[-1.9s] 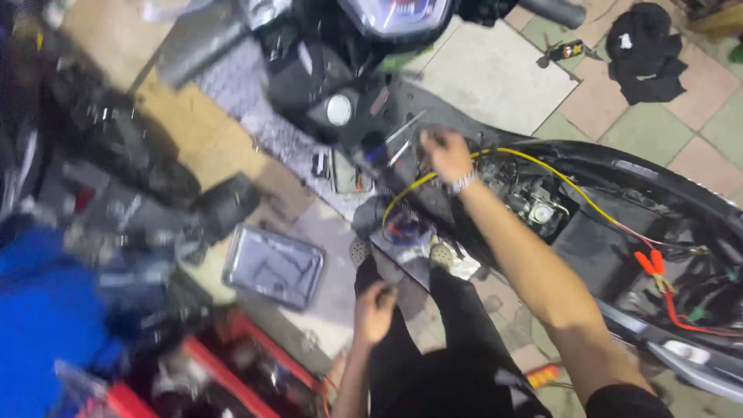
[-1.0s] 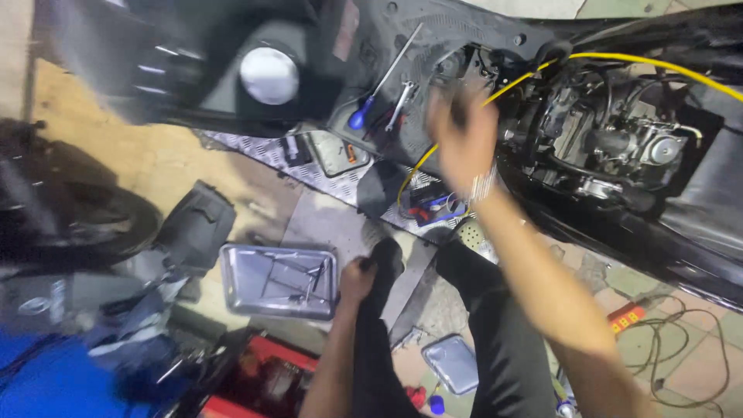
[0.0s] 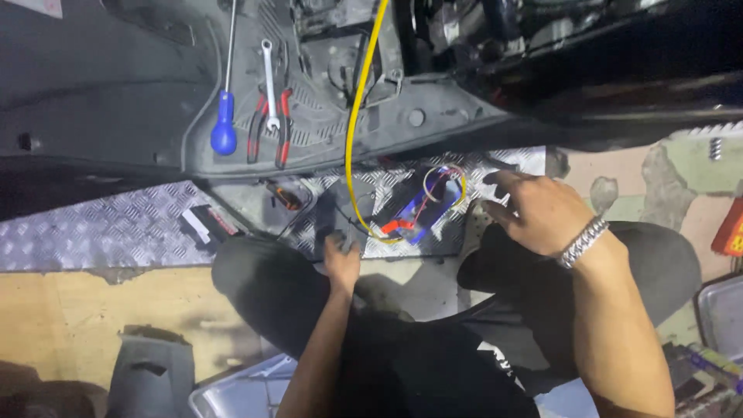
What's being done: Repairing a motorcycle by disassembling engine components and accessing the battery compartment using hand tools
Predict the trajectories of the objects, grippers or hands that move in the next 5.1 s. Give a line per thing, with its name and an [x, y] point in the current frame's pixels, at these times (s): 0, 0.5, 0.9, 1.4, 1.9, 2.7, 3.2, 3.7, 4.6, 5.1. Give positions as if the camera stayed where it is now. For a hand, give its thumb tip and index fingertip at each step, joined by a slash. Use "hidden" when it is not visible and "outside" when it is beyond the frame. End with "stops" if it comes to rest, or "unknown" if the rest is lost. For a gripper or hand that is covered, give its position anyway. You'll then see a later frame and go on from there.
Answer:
yellow jumper cable: [369, 64] [400, 11] outside outside [532, 58] [598, 143] [538, 121] stops
left hand: [356, 241]/[340, 234] [358, 195]/[362, 186] [343, 74]/[346, 82] [486, 210]/[502, 192] [556, 263]/[532, 250] [499, 320]/[495, 302] [474, 159]/[463, 160] outside outside [388, 219]/[386, 211]
right hand: [491, 210]/[499, 190] [466, 230]/[473, 200] [458, 208]/[465, 185] [567, 177]/[534, 139] [559, 208]/[566, 172] [691, 197]/[695, 172] [569, 205]/[577, 182] [535, 200]/[533, 172] [539, 204]/[537, 183] [461, 218]/[456, 199]

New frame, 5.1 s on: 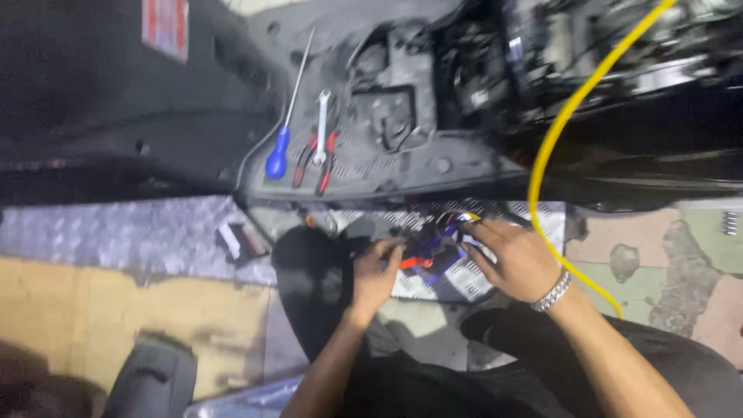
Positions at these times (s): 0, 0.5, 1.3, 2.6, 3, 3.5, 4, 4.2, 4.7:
gray plastic cover panel: [369, 232] [371, 253] [378, 274] [393, 89] [390, 87] [390, 92] [375, 88] [379, 93] [386, 100]
left hand: [402, 248]/[401, 241] [350, 268]/[338, 268] [325, 310]/[324, 300] [320, 141]/[318, 122] [319, 140]/[318, 122] [322, 140]/[322, 120] stops
right hand: [469, 250]/[466, 233] [436, 263]/[434, 244] [403, 307]/[412, 308] [420, 72]/[430, 64] [416, 70]/[428, 52] [417, 79]/[434, 64] [393, 75]/[400, 50] [401, 78]/[409, 63] [401, 90]/[434, 60]

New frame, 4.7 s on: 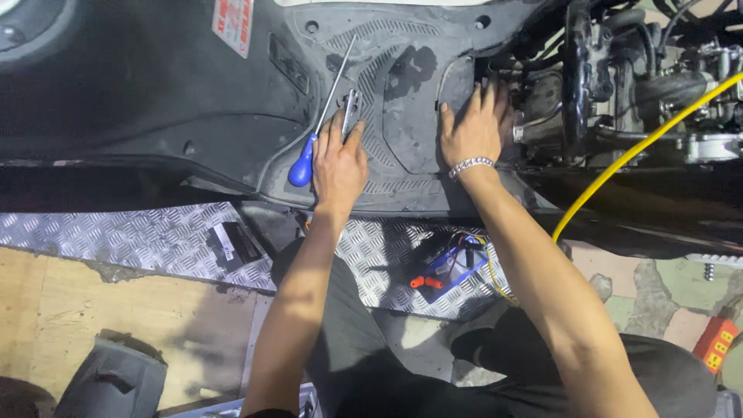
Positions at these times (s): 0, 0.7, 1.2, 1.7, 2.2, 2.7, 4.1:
gray plastic cover panel: [427, 114] [432, 89] [437, 96] [431, 103] stops
left hand: [357, 145]/[362, 125] [449, 35]/outside [445, 38]/[427, 6] unknown
right hand: [444, 107]/[478, 82] [442, 124]/[474, 95] [437, 175]/[465, 143] [441, 193]/[465, 161] [436, 193]/[464, 162] [480, 185]/[491, 157] [361, 225]/[369, 202]

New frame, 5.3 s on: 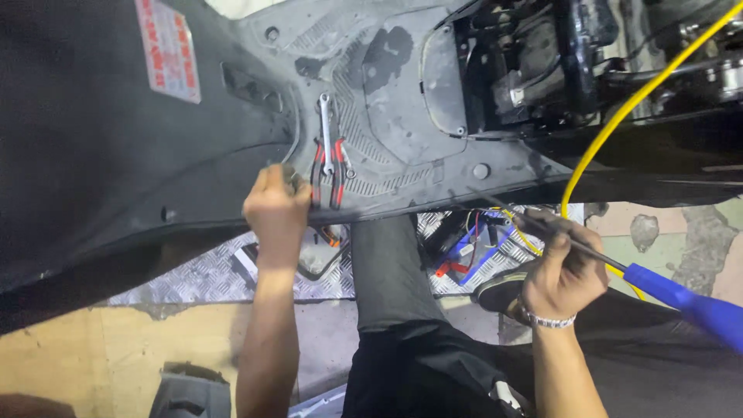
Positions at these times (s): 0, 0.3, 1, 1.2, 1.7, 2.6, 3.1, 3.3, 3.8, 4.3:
blue-handled screwdriver: [615, 265] [657, 261] [642, 252] [637, 248] [515, 78] [506, 78] [490, 70] [494, 76] [483, 66] [444, 32]
left hand: [303, 183]/[294, 179] [418, 185]/[418, 177] [444, 190]/[446, 185] [442, 192]/[444, 183] [450, 132]/[465, 124] [477, 125]/[481, 118] [470, 121]/[468, 114] [467, 123]/[470, 113] [578, 33]/[556, 9] outside
right hand: [562, 232]/[560, 226] [609, 235]/[593, 230] [605, 228]/[585, 227] [596, 226]/[586, 228] [498, 96]/[504, 107] [491, 93]/[491, 59] [476, 84]/[497, 87] [482, 88]/[500, 103] [486, 99]/[507, 102] [467, 186]/[479, 153]

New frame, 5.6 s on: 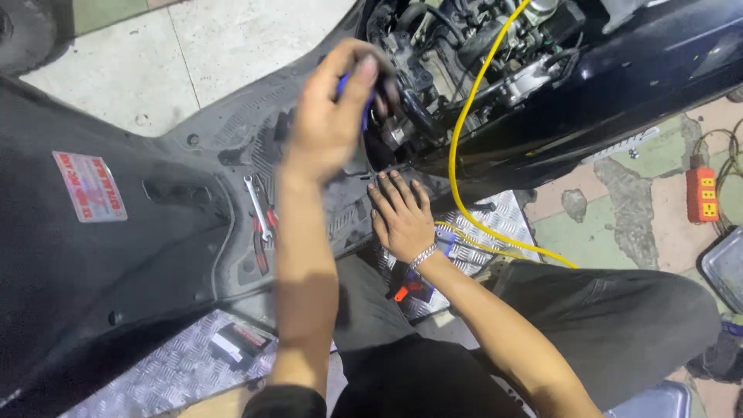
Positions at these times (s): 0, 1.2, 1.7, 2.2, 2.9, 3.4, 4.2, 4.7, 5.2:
blue-handled screwdriver: [358, 102] [362, 193] [352, 208] [361, 214] [385, 222] [372, 242] [374, 250] [376, 248] [379, 243]
red and black pliers: [262, 226] [262, 226] [259, 214] [286, 248] [289, 219] [290, 201] [290, 201] [279, 199] [194, 215]
silver combination wrench: [258, 208] [258, 208] [259, 195] hidden hidden [276, 229] [287, 217] [268, 198] [195, 245]
silver combination wrench: [276, 226] [276, 226] [276, 226] [276, 226] [276, 226] [276, 226] [276, 226] [249, 196] [180, 241]
left hand: [360, 77]/[374, 80] [282, 206]/[235, 202] [278, 220]/[245, 212] [296, 208]/[282, 198] [337, 219]/[315, 209] [316, 254]/[291, 243] [292, 232]/[253, 214] [273, 211]/[256, 209] [199, 237]/[198, 228]
right hand: [373, 212]/[369, 185] [362, 233]/[371, 245] [364, 242]/[367, 258] [370, 245]/[369, 260] [392, 248]/[389, 262] [380, 268]/[382, 282] [382, 278]/[382, 291] [384, 277]/[380, 287] [385, 273]/[382, 281]

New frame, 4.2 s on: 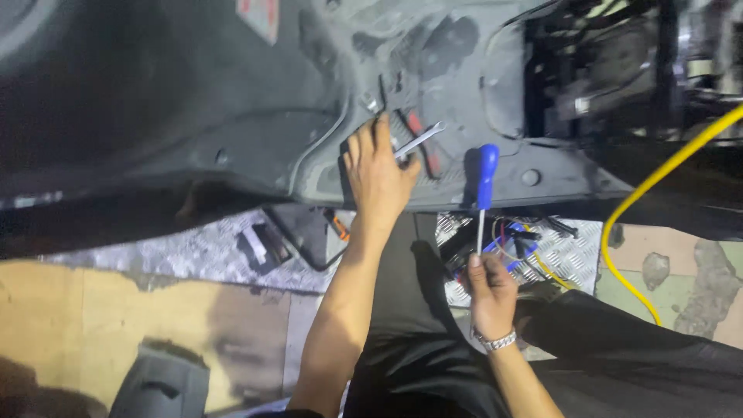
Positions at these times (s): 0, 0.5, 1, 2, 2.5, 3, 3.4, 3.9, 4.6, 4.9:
blue-handled screwdriver: [481, 221] [483, 220] [492, 217] [499, 241] [418, 279] [419, 277] [440, 286] [513, 380] [527, 390] outside
red and black pliers: [406, 125] [395, 119] [341, 84] [379, 147] stops
silver combination wrench: [418, 140] [389, 110] [330, 120] [372, 135] stops
silver combination wrench: [376, 113] [378, 98] [324, 107] [384, 152] [384, 152] [384, 152] [384, 152] [384, 152] [384, 152] hidden
small metal tray: [311, 232] [311, 232] [311, 232] [311, 232] [316, 222] [328, 227] [324, 223] [350, 220] stops
left hand: [410, 160]/[383, 119] [388, 127]/[369, 117] [340, 112]/[342, 102] [310, 212]/[311, 200] [331, 260]/[326, 253] [337, 233]/[330, 224] [310, 233]/[302, 232] [446, 248]/[446, 243] [465, 260]/[467, 258] [477, 255]/[474, 247]
right hand: [477, 255]/[467, 267] [480, 254]/[467, 261] [485, 251]/[473, 257] [487, 271]/[483, 284] [426, 308]/[439, 326] [428, 304]/[440, 319] [447, 315]/[455, 329] [513, 406]/outside [521, 396]/outside outside

